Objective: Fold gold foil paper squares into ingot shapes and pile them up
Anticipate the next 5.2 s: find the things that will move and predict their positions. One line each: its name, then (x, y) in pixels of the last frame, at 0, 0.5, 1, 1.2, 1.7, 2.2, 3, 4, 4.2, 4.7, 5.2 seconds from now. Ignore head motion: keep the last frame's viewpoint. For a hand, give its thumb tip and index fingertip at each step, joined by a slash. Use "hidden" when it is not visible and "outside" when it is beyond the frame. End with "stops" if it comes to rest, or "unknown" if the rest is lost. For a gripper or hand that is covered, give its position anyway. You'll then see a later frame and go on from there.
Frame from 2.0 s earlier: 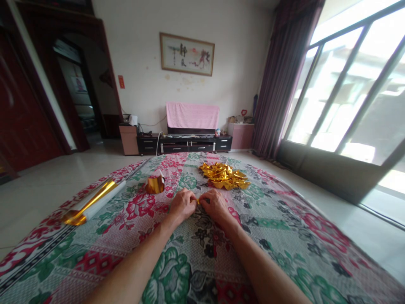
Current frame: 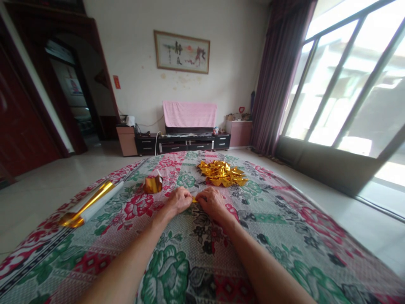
left hand: (188, 198)/(190, 201) (186, 199)/(190, 202) (188, 198)/(189, 204) (189, 198)/(189, 203) (190, 198)/(192, 198) (190, 198)/(193, 197) (185, 195)/(190, 193) (192, 202)/(195, 208) (193, 200)/(194, 207) (191, 193)/(192, 198) (190, 193)/(193, 192)

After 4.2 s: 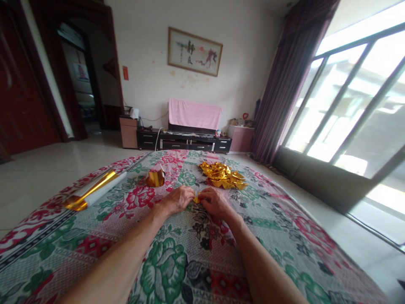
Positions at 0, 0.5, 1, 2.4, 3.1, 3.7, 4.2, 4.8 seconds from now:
left hand: (194, 198)/(194, 205) (192, 191)/(192, 196) (191, 191)/(194, 190) (190, 195)/(194, 194) (190, 200)/(195, 203) (191, 191)/(195, 188) (191, 194)/(193, 197) (192, 192)/(192, 197)
right hand: (203, 200)/(197, 201) (204, 196)/(198, 195) (205, 195)/(201, 193) (205, 198)/(200, 191) (204, 202)/(200, 201) (205, 195)/(200, 193) (204, 195)/(201, 197) (203, 195)/(200, 200)

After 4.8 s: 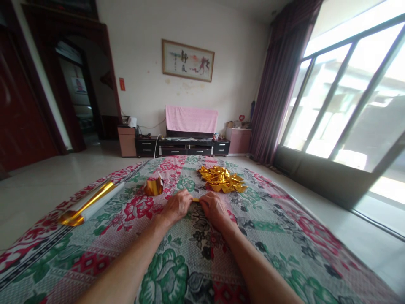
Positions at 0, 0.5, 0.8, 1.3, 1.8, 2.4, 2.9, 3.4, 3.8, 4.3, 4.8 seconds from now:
left hand: (191, 198)/(192, 204) (194, 198)/(196, 198) (195, 198)/(197, 201) (195, 197)/(197, 200) (198, 197)/(199, 200) (196, 203)/(199, 201) (193, 207)/(200, 203) (191, 204)/(198, 201) (196, 199)/(198, 203) (194, 201)/(198, 204) (192, 200)/(195, 201)

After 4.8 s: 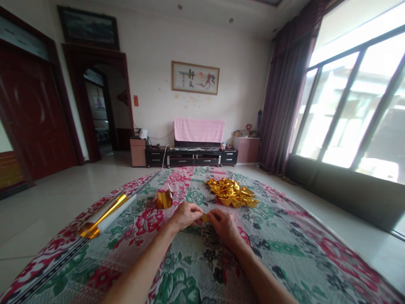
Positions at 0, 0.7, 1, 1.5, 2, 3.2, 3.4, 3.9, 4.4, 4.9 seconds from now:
small folded gold foil piece: (206, 217) (204, 210) (203, 212) (201, 214) (205, 210) (206, 209) (205, 209) (205, 211) stops
left hand: (202, 215)/(204, 216) (208, 216)/(209, 211) (206, 216)/(207, 218) (204, 220)/(205, 218) (206, 211)/(207, 207) (206, 212)/(207, 206) (206, 213)/(207, 207) (203, 210)/(203, 207) (202, 216)/(206, 212) (203, 212)/(207, 208)
right hand: (210, 214)/(208, 220) (212, 210)/(211, 219) (210, 212)/(209, 223) (208, 216)/(205, 223) (208, 216)/(205, 214) (210, 215)/(207, 212) (211, 213)/(206, 212) (212, 211)/(207, 212) (210, 212)/(204, 214) (209, 212)/(203, 211)

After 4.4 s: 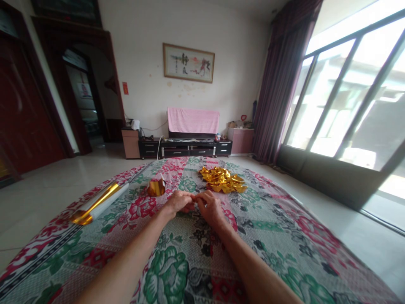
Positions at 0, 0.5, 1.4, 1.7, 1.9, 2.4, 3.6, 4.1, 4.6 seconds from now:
right hand: (200, 198)/(194, 199) (199, 197)/(194, 197) (202, 197)/(196, 199) (202, 196)/(198, 201) (202, 196)/(198, 201) (201, 197)/(196, 198) (203, 198)/(198, 204) (203, 198)/(200, 206) (203, 197)/(200, 206)

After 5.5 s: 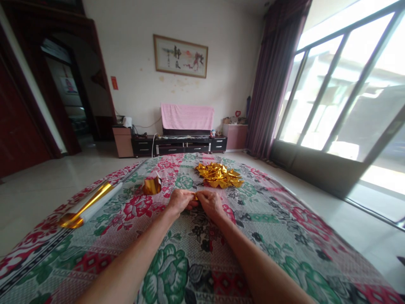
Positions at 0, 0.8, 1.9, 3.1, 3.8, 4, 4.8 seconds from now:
left hand: (195, 196)/(198, 194) (194, 194)/(197, 192) (190, 191)/(193, 189) (190, 193)/(194, 191) (188, 181)/(193, 187) (185, 180)/(193, 187) (191, 193)/(195, 190)
right hand: (200, 194)/(197, 202) (199, 193)/(195, 200) (201, 192)/(196, 198) (201, 193)/(196, 194) (202, 191)/(197, 193) (202, 191)/(197, 192) (201, 192)/(197, 187)

